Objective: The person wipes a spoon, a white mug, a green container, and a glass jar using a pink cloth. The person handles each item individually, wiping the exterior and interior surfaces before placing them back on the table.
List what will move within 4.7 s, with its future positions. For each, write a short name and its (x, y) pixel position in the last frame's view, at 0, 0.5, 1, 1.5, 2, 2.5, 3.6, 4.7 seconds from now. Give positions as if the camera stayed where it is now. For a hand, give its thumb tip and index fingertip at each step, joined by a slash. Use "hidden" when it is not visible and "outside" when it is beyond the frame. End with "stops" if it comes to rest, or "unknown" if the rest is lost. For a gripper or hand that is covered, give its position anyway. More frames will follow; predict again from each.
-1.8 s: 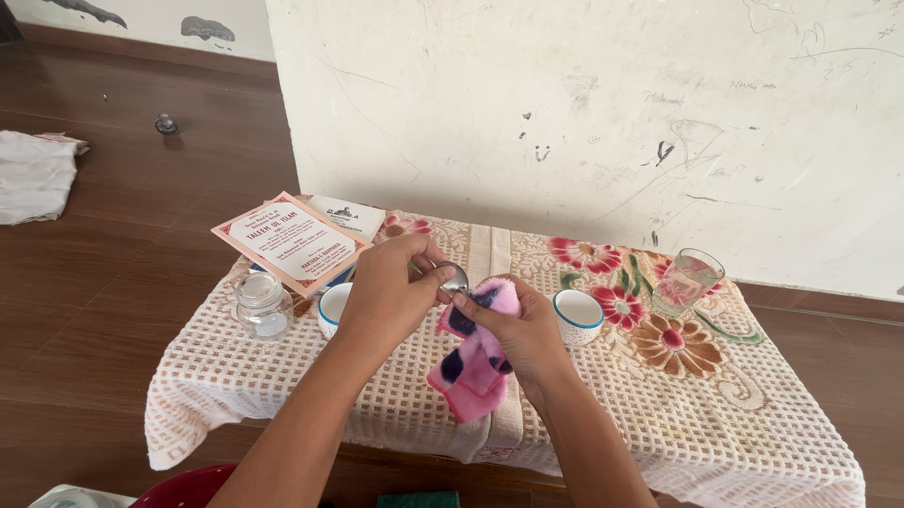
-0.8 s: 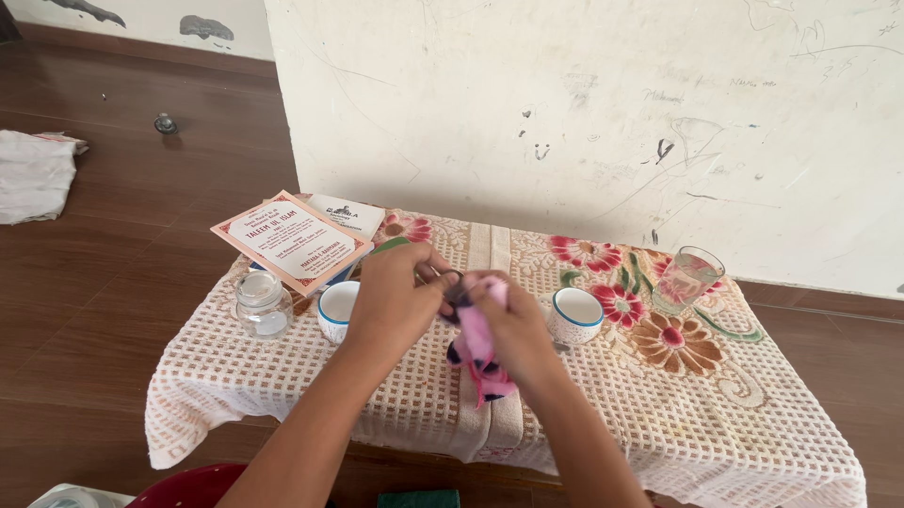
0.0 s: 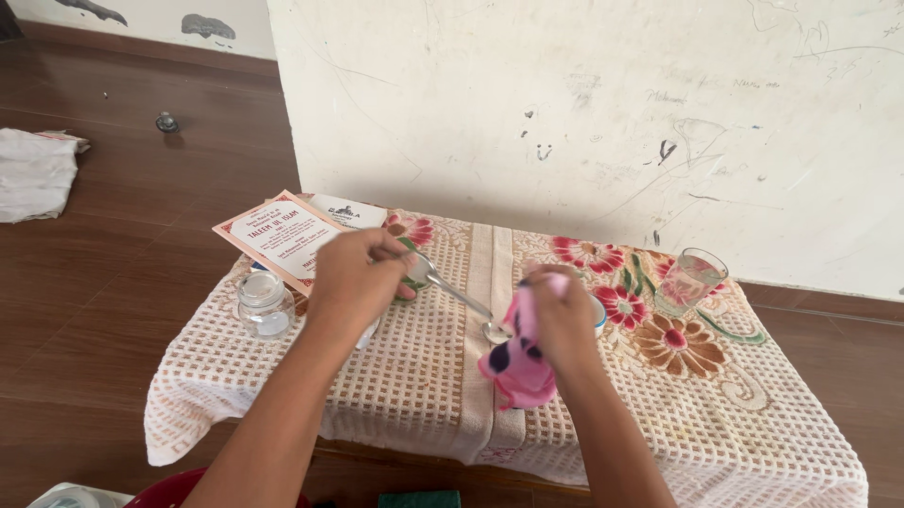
metal spoon: (448, 286) (459, 292) (453, 280) (467, 310) (499, 356) (502, 360) (494, 362) (494, 362)
pink cloth with dark spots: (523, 346) (474, 337) (527, 338) (552, 378) (559, 397) (558, 397) (528, 336) (470, 305)
white mug with blue rim: (360, 327) (360, 327) (360, 327) (360, 327) (360, 327) (360, 327) (357, 311) (437, 320)
left hand: (416, 260)/(415, 262) (465, 289)/(459, 291) (414, 254)/(412, 254) (449, 296)/(451, 287) (458, 346)/(460, 348) (461, 353)/(459, 353) (341, 331)/(354, 327) (441, 311)/(446, 301)
right hand: (534, 273)/(526, 280) (474, 282)/(480, 278) (517, 278)/(522, 280) (500, 333)/(512, 337) (517, 370)/(536, 363) (517, 373)/(541, 365) (549, 299)/(545, 289) (454, 320)/(465, 276)

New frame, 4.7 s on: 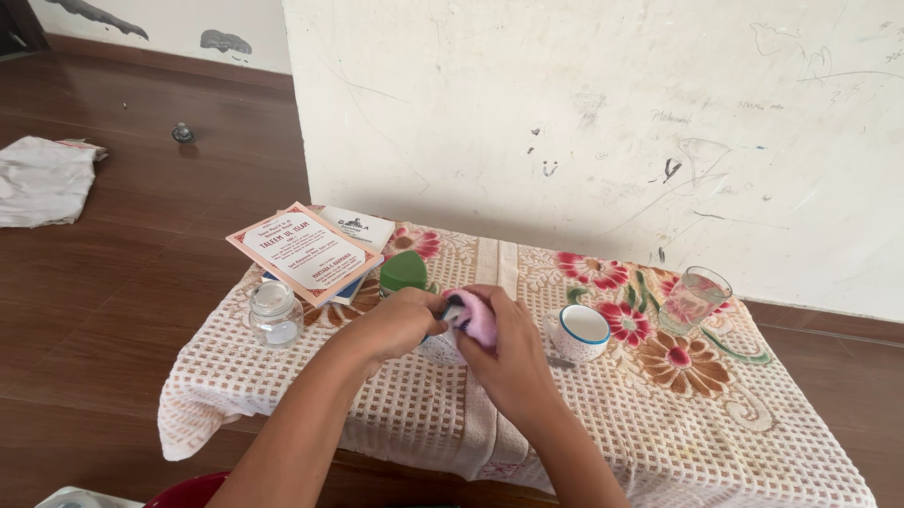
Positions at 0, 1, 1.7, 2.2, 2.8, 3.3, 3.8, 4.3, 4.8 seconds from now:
pink cloth with dark spots: (475, 319) (471, 321) (486, 340) (500, 324) (484, 325) (500, 326) (478, 316) (519, 314) (469, 329)
white mug with blue rim: (444, 336) (438, 331) (446, 332) (444, 319) (451, 328) (458, 324) (447, 316) stops
left hand: (446, 324)/(451, 314) (450, 310)/(460, 310) (443, 324)/(456, 306) (446, 307)/(455, 293) (459, 317)/(467, 308) (452, 314)/(466, 298) (441, 305)/(461, 293) (432, 265)/(447, 289) (447, 284)/(465, 291)
right hand: (459, 334)/(471, 291) (462, 323)/(458, 279) (459, 347)/(465, 286) (494, 304)/(492, 298) (470, 324)/(478, 282) (483, 314)/(486, 295) (473, 334)/(451, 281) (527, 291)/(514, 274) (475, 312)/(462, 275)

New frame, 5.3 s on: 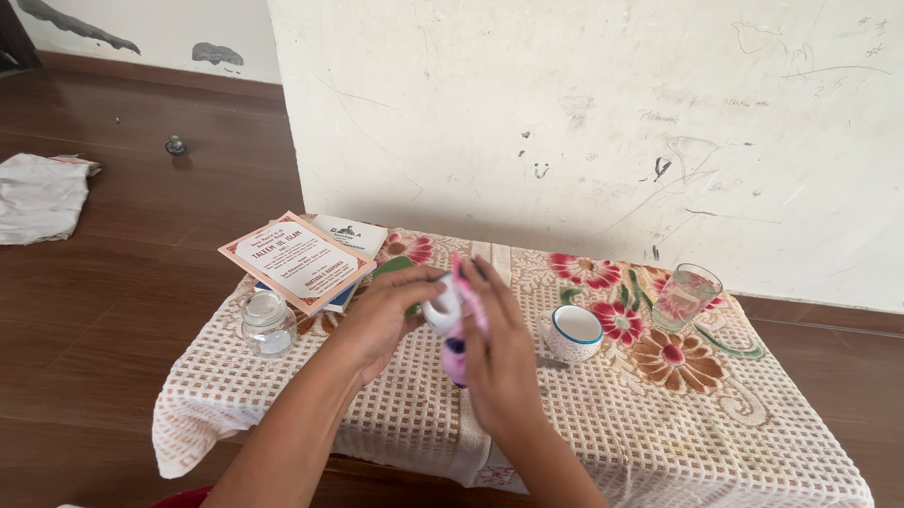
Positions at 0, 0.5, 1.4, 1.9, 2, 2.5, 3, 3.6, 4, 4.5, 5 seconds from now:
pink cloth with dark spots: (462, 325) (463, 331) (463, 333) (472, 295) (474, 294) (457, 342) (480, 283) (473, 330) (469, 303) (478, 352) (488, 308)
white mug with blue rim: (444, 306) (447, 308) (453, 309) (436, 312) (431, 313) (455, 299) (430, 313) (463, 301) (433, 316) (469, 321) (448, 317)
left hand: (436, 288)/(449, 283) (443, 297)/(459, 295) (444, 323)/(466, 297) (434, 281)/(451, 283) (431, 278)/(447, 282) (437, 282)/(449, 279) (430, 281)/(444, 279) (445, 308)/(462, 287) (433, 288)/(454, 285) (465, 309)/(478, 308) (450, 291)/(467, 291)
right hand: (473, 306)/(462, 269) (480, 304)/(468, 266) (484, 299)/(466, 267) (451, 319)/(447, 271) (447, 325)/(438, 276) (493, 289)/(479, 280) (453, 329)/(438, 271) (486, 287)/(472, 280) (433, 330)/(441, 273) (499, 288)/(479, 283) (465, 319)/(458, 273)

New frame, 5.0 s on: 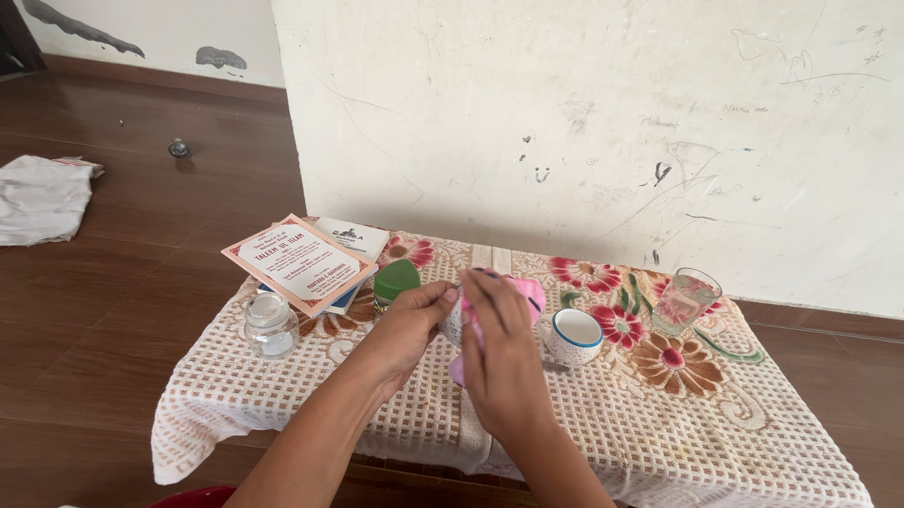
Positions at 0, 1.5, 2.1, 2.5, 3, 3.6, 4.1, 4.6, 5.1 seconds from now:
pink cloth with dark spots: (494, 310) (466, 354) (487, 300) (465, 355) (490, 365) (501, 350) (493, 336) (486, 337) (476, 343)
white mug with blue rim: (453, 319) (459, 322) (459, 319) (459, 317) (479, 332) (463, 337) (452, 314) (452, 310) (436, 300)
left hand: (456, 292)/(473, 293) (456, 288)/(476, 299) (426, 288)/(450, 287) (446, 283)/(466, 298) (473, 315)/(488, 325) (461, 315)/(466, 317) (432, 291)/(448, 290) (432, 290)/(444, 288) (413, 273)/(426, 278)
right hand: (471, 321)/(465, 275) (485, 301)/(471, 281) (438, 341)/(432, 292) (493, 292)/(476, 278) (514, 297)/(494, 283) (486, 318)/(497, 290) (486, 315)/(481, 288) (485, 306)/(484, 286) (469, 318)/(470, 297)

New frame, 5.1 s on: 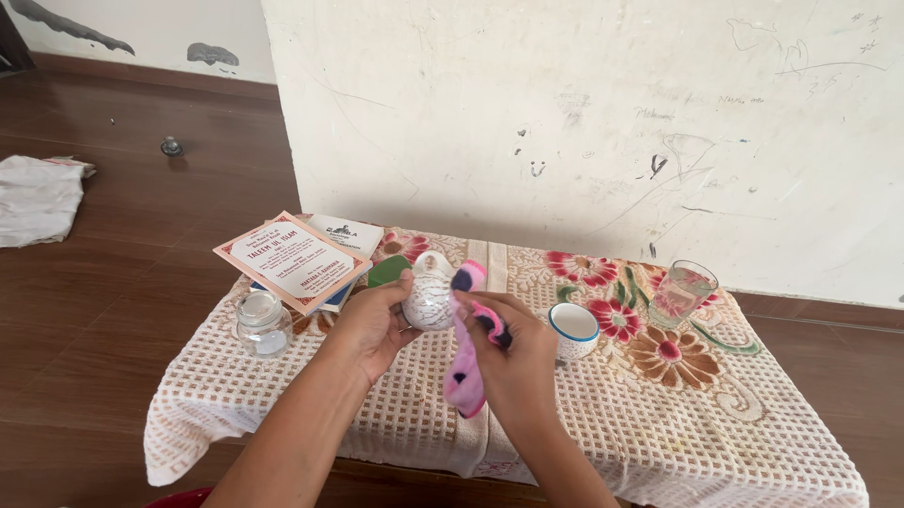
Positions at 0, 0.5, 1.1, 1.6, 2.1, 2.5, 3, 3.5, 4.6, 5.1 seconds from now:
pink cloth with dark spots: (470, 340) (472, 351) (507, 325) (486, 321) (498, 302) (515, 289) (442, 335) (446, 369) (464, 314) (422, 350)
white mug with blue rim: (431, 298) (430, 295) (455, 300) (451, 298) (431, 295) (444, 296) (439, 306) (437, 326) (427, 320) (417, 315)
left hand: (407, 271)/(420, 275) (411, 270)/(426, 276) (425, 277)/(447, 280) (452, 274)/(464, 281) (406, 258)/(442, 282) (422, 249)/(461, 296) (435, 265)/(456, 300) (439, 280)/(453, 316) (431, 267)/(452, 299) (420, 271)/(434, 298)
right hand: (463, 315)/(464, 294) (466, 316)/(473, 308) (530, 286)/(528, 281) (522, 301)/(501, 289) (497, 299)/(493, 291) (521, 326)/(528, 263) (410, 367)/(427, 345) (438, 328)/(438, 327) (447, 389)/(429, 329) (421, 386)/(412, 336)

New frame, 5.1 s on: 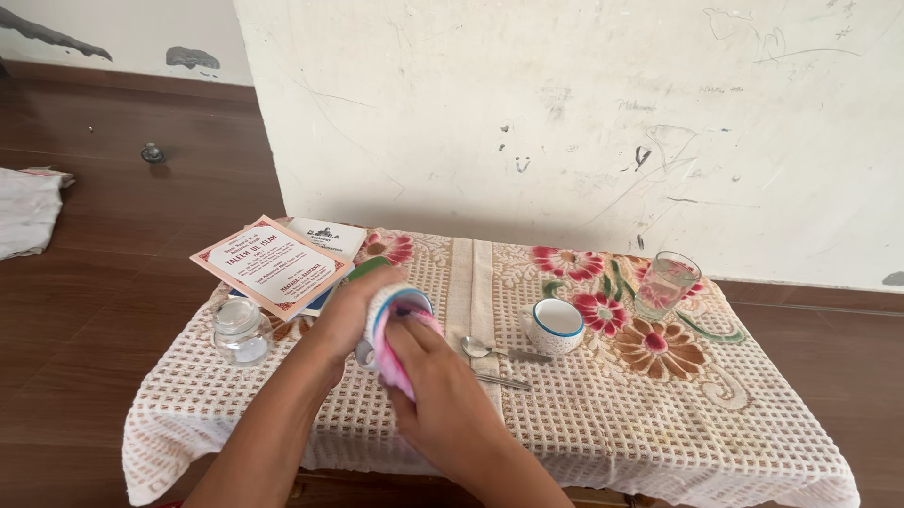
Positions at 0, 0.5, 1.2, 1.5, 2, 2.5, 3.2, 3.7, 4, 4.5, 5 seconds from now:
pink cloth with dark spots: (398, 350) (419, 368) (427, 361) (423, 366) (420, 362) (426, 322) (424, 335) (438, 327) (423, 355) (438, 331) (409, 398)
white mug with blue rim: (395, 315) (430, 297) (429, 300) (431, 307) (424, 303) (410, 306) (414, 305) (423, 318) (418, 314) (426, 321) (420, 309)
left hand: (396, 270)/(413, 297) (418, 273)/(426, 291) (434, 273)/(426, 285) (427, 270)/(423, 314) (423, 258)/(437, 288) (415, 257)/(436, 291) (417, 263)/(437, 293) (428, 274)/(443, 304) (422, 273)/(443, 306) (433, 279)/(443, 310) (421, 267)/(436, 299)
right hand: (398, 385)/(388, 336) (414, 322)/(416, 293) (430, 318)/(424, 299) (418, 336)/(419, 312) (413, 336)/(413, 311) (444, 348)/(425, 329) (427, 381)/(404, 314) (434, 379)/(421, 336) (428, 384)/(413, 317) (435, 376)/(424, 338) (397, 373)/(416, 299)

